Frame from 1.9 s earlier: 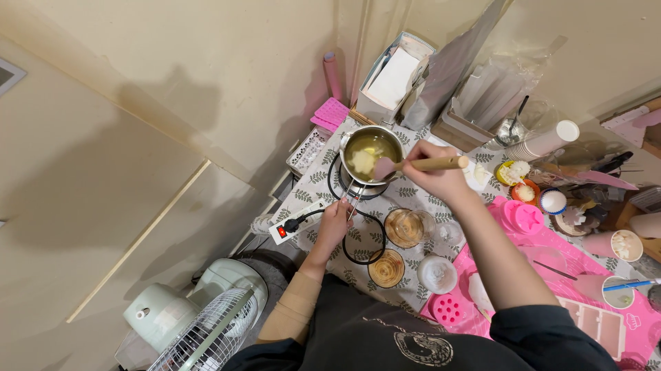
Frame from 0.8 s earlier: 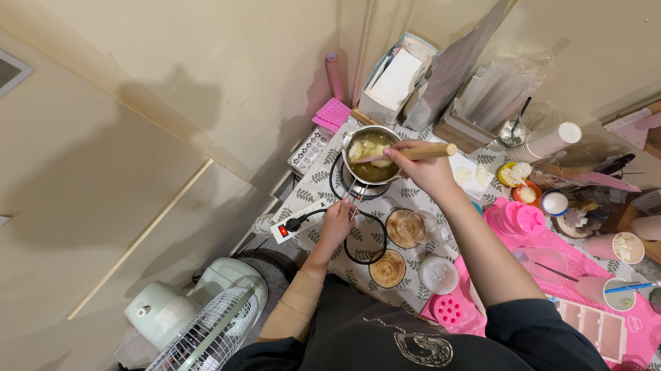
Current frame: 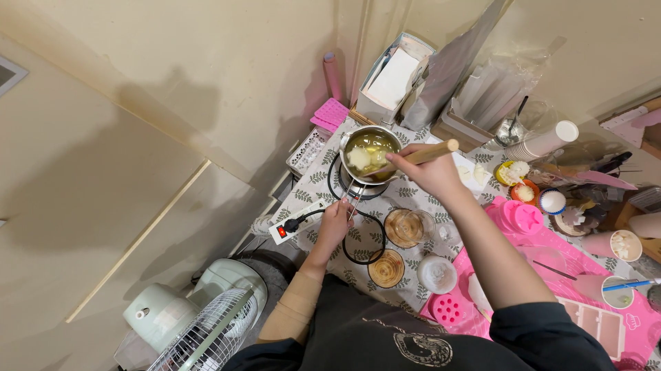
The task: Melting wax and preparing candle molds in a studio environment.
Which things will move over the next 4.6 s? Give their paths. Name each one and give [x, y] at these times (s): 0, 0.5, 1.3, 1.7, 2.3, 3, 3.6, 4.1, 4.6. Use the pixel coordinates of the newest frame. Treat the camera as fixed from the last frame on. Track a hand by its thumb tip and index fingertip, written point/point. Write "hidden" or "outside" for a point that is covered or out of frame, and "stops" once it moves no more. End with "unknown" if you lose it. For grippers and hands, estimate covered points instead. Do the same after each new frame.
pink silicone spatula with wooden handle: [413, 159] [406, 141] [410, 138] [410, 170] [409, 156] [405, 170] [420, 160] [400, 160] [416, 152]
right hand: [390, 158]/[399, 161] [387, 140]/[393, 142] [391, 138]/[399, 137] [400, 173]/[406, 166] [402, 160]/[406, 153] [399, 177]/[399, 168] [413, 163]/[414, 159] [395, 167]/[393, 160] [408, 156]/[408, 149]

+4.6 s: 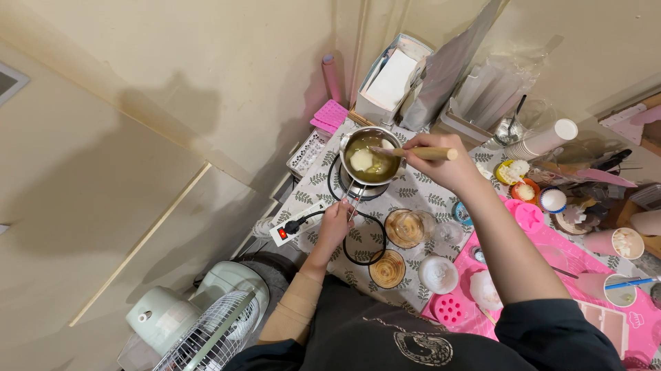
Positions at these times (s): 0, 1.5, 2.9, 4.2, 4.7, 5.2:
pink silicone spatula with wooden handle: [414, 153] [416, 169] [394, 159] [402, 151] [411, 171] [403, 160]
right hand: [406, 157]/[406, 150] [410, 173]/[408, 168] [388, 166]/[385, 159] [393, 148]/[394, 144] [403, 172]/[405, 168] [393, 165]/[394, 157]

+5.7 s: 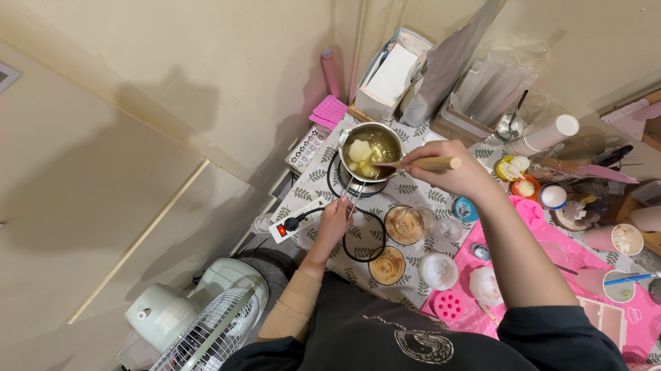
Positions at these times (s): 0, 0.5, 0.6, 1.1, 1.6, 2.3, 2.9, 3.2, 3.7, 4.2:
pink silicone spatula with wooden handle: [416, 164] [399, 162] [399, 158] [414, 160] [401, 168] [413, 168] [403, 162] [414, 172] [396, 163] [411, 169]
right hand: [410, 170]/[407, 162] [393, 170]/[387, 161] [392, 164]/[389, 155] [409, 163]/[405, 156] [397, 173]/[391, 165] [408, 175]/[405, 166] [397, 170]/[392, 160] [408, 179]/[402, 168] [391, 173]/[388, 164] [404, 172]/[402, 166]

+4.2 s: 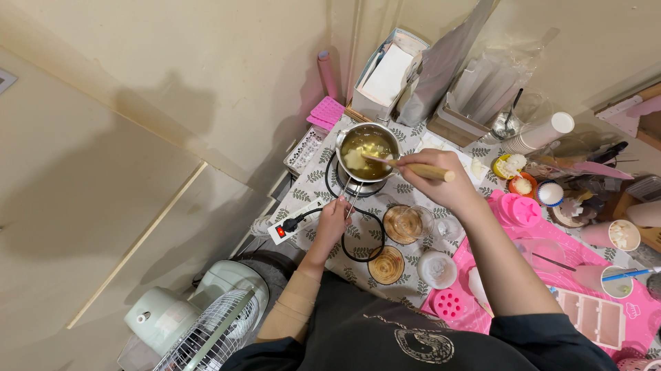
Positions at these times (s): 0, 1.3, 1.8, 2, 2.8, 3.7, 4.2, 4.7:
pink silicone spatula with wooden handle: [409, 167] [407, 169] [395, 159] [408, 158] [404, 151] [395, 151] [411, 172] [394, 158]
right hand: [402, 171]/[400, 163] [401, 174]/[398, 167] [390, 167]/[387, 160] [401, 161]/[399, 155] [394, 155]/[393, 149] [388, 156]/[387, 149] [406, 176]/[403, 170] [388, 164]/[386, 156]

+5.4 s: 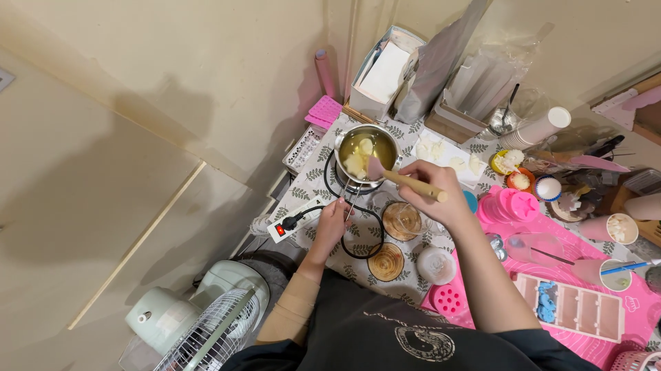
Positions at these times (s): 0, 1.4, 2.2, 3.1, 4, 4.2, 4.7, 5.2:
pink silicone spatula with wooden handle: [406, 181] [407, 164] [407, 156] [405, 156] [400, 152] [412, 151] [405, 170] [412, 151]
right hand: [402, 187]/[404, 175] [403, 160]/[400, 157] [406, 150]/[400, 149] [405, 151]/[400, 151] [397, 146]/[394, 146] [409, 140]/[407, 145] [401, 159]/[399, 169] [409, 142]/[408, 143]

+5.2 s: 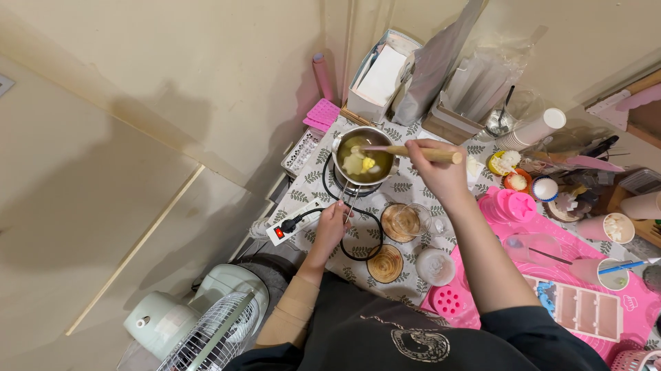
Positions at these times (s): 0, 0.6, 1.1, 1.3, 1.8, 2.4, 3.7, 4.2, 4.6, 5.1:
pink silicone spatula with wooden handle: [411, 153] [394, 161] [412, 163] [408, 174] [401, 152] [404, 173] [393, 161] [407, 172] [394, 176] [408, 167]
right hand: [408, 144]/[407, 145] [392, 155]/[390, 158] [407, 157]/[410, 156] [402, 166]/[404, 165] [397, 148]/[398, 146] [401, 168]/[399, 166] [391, 160]/[392, 156] [403, 179]/[404, 168] [393, 186]/[385, 172] [411, 179]/[401, 167]

